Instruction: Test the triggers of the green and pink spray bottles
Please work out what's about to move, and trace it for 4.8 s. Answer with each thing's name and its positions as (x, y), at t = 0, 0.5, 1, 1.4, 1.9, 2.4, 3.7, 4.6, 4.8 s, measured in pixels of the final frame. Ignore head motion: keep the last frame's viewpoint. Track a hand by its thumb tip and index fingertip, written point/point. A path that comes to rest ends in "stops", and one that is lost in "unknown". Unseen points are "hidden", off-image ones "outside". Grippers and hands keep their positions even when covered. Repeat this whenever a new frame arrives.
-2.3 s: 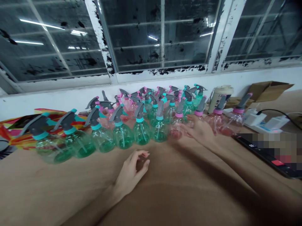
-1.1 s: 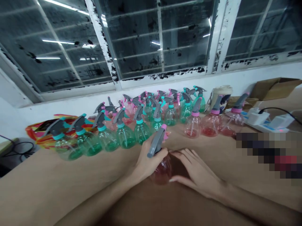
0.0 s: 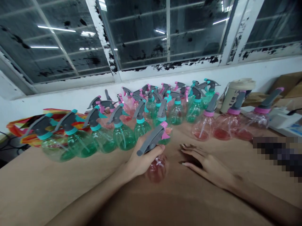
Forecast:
right hand: (187, 165)/(180, 151) (189, 166)/(182, 151) (189, 168)/(182, 153) (189, 172)/(181, 156) (189, 183)/(178, 164) (189, 180)/(179, 164) (190, 171)/(184, 150) (188, 177)/(181, 155) (188, 178)/(181, 157)

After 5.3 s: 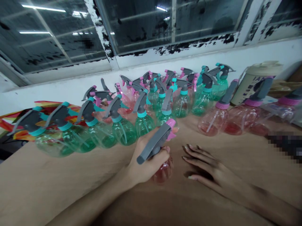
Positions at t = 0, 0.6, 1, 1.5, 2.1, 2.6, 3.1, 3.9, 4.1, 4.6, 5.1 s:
pink spray bottle with grey head: (161, 158) (161, 158) (161, 159) (161, 161) (171, 161) (199, 124) (192, 115) stops
pink spray bottle with grey head: (217, 114) (217, 114) (217, 114) (217, 114) (217, 114) (217, 114) (217, 114) (217, 114) (223, 119) (185, 170) (161, 166)
left hand: (165, 147)/(170, 144) (165, 147)/(166, 147) (166, 148)/(174, 141) (172, 148)/(175, 135) (189, 167)/(174, 129) (174, 162)/(177, 149) (173, 161)/(176, 151) (173, 158)/(176, 150) (174, 158)/(176, 150) (194, 180)/(182, 137) unknown
right hand: (193, 176)/(184, 158) (193, 177)/(184, 159) (191, 184)/(180, 164) (175, 193)/(172, 156) (168, 177)/(172, 151) (195, 135)/(203, 117) (187, 124)/(198, 109) (216, 114)/(221, 108) (222, 122)/(227, 113) (178, 199)/(186, 163) (174, 189)/(172, 156)

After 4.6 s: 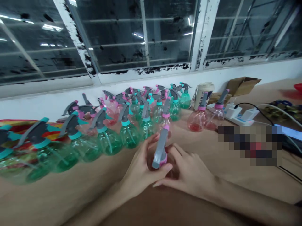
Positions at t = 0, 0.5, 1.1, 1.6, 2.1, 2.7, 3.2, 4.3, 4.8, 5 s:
pink spray bottle with grey head: (162, 161) (145, 165) (142, 159) (141, 158) (141, 158) stops
right hand: (158, 183)/(164, 158) (157, 182)/(154, 156) (172, 165)/(164, 152) (173, 165)/(165, 152) (175, 165)/(166, 152) (175, 165)/(166, 152) (175, 165)/(166, 152) stops

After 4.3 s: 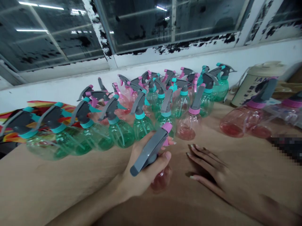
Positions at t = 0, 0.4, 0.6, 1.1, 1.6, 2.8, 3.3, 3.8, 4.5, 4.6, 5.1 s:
pink spray bottle with grey head: (158, 167) (157, 166) (157, 165) (157, 163) (157, 164) (157, 163) (158, 163) (156, 161) (189, 166) (214, 159) (224, 123)
left hand: (169, 152)/(170, 149) (166, 151)/(171, 146) (165, 152)/(171, 141) (164, 150)/(168, 140) (163, 151)/(165, 150) (164, 153)/(164, 153) (165, 152)/(166, 147) (167, 149)/(169, 137) (182, 176)/(174, 139) (179, 172)/(175, 145) (177, 174)/(180, 158)

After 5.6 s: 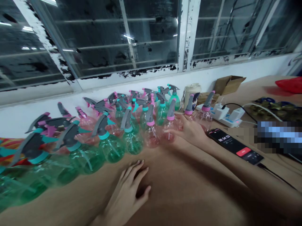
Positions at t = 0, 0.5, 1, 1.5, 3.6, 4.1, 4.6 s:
pink spray bottle with grey head: (187, 117) (187, 118) (190, 146) (130, 198) hidden (113, 205) (115, 204)
left hand: (145, 186)/(149, 169) (143, 185)/(146, 167) (145, 183)/(148, 166) (141, 188)/(138, 159) unknown
right hand: (171, 128)/(176, 117) (186, 119)/(191, 114) (185, 152)/(193, 138) outside/(131, 186) (164, 194)/(153, 170) (163, 192)/(153, 170) (163, 182)/(153, 166)

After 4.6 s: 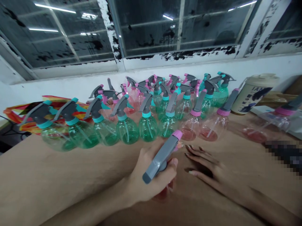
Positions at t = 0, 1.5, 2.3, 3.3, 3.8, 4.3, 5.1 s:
right hand: (195, 173)/(187, 154) (194, 178)/(187, 154) (195, 176)/(188, 154) (194, 175)/(187, 154) (195, 175)/(187, 154) (194, 175)/(187, 153) (190, 193)/(183, 157)

